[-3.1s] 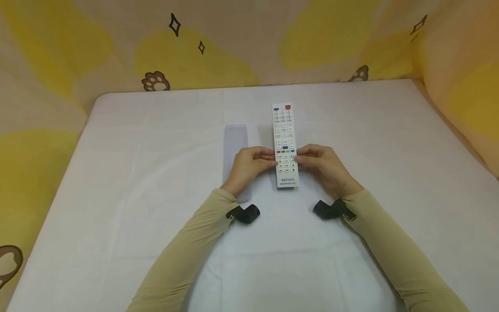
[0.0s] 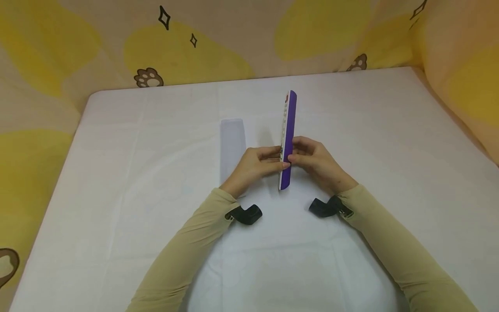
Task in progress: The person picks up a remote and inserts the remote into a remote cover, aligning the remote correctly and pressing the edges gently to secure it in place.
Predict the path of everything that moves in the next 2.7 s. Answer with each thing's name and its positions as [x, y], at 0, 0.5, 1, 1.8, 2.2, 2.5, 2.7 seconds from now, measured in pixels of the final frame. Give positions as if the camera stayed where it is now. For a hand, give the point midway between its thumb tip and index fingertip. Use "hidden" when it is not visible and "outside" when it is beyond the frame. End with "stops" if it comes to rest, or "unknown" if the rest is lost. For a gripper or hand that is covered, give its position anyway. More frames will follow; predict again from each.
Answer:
white and purple remote control: [288, 140] [292, 137] [288, 140] [284, 143] [282, 146] stops
left hand: [284, 156] [285, 155] [283, 159] [278, 160] [275, 159] stops

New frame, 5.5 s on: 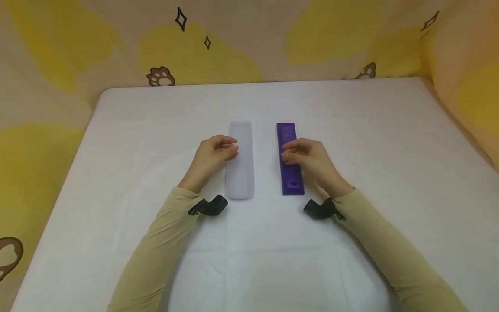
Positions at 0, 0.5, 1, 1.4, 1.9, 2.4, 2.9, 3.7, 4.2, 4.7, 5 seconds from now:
translucent silicone remote cover: [240, 159] [240, 159] [240, 159] [245, 160] [247, 157] [250, 156] [252, 156] [251, 164] [250, 167] [247, 167] [247, 157]
left hand: [233, 146] [221, 147] [226, 158] [231, 160] [234, 156] [236, 155] [238, 155] [242, 157] [243, 157] [241, 157] [238, 151]
right hand: [281, 153] [260, 156] [255, 161] [255, 161] [256, 157] [259, 154] [260, 152] [253, 160] [248, 164] [246, 165] [254, 155]

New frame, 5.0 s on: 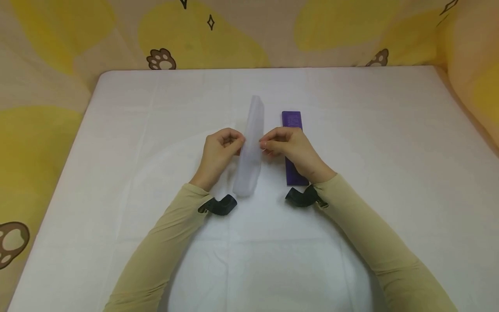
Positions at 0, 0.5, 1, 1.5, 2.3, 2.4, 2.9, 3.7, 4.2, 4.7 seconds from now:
translucent silicone remote cover: [252, 146] [251, 143] [249, 146] [247, 143] [241, 141] stops
right hand: [258, 144] [260, 144] [260, 144] [260, 144] [297, 146] [299, 147] [300, 148] [295, 156] stops

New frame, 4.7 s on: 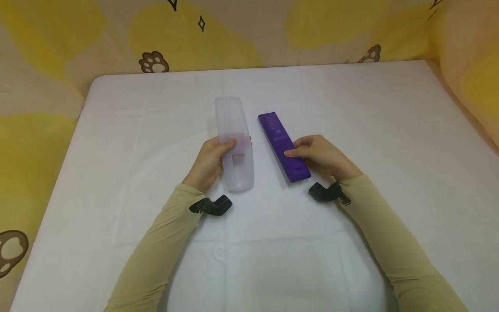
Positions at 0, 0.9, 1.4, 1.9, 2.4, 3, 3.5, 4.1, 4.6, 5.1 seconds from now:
white and purple remote control: [283, 146] [278, 132] [283, 130] [277, 139] [274, 143] [272, 148] [272, 147] [271, 152] [271, 153] [272, 148]
translucent silicone remote cover: [235, 144] [235, 118] [233, 116] [226, 114] [220, 109] [217, 106] [217, 108] [220, 105] stops
left hand: [236, 138] [234, 112] [233, 114] [224, 112] [221, 107] [223, 106] [223, 108] [225, 106] [228, 106] [228, 108]
right hand: [285, 154] [278, 139] [284, 130] [276, 140] [273, 144] [271, 151] [272, 150] [269, 154] [269, 155] [271, 150]

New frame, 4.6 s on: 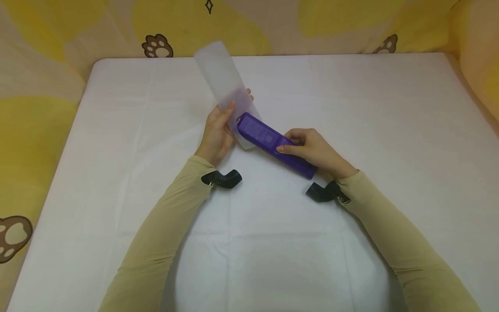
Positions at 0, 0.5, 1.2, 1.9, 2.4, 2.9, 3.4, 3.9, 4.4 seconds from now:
left hand: [235, 95] [234, 98] [241, 99] [244, 99] [243, 97] [237, 91] [238, 93] [246, 97] [249, 100]

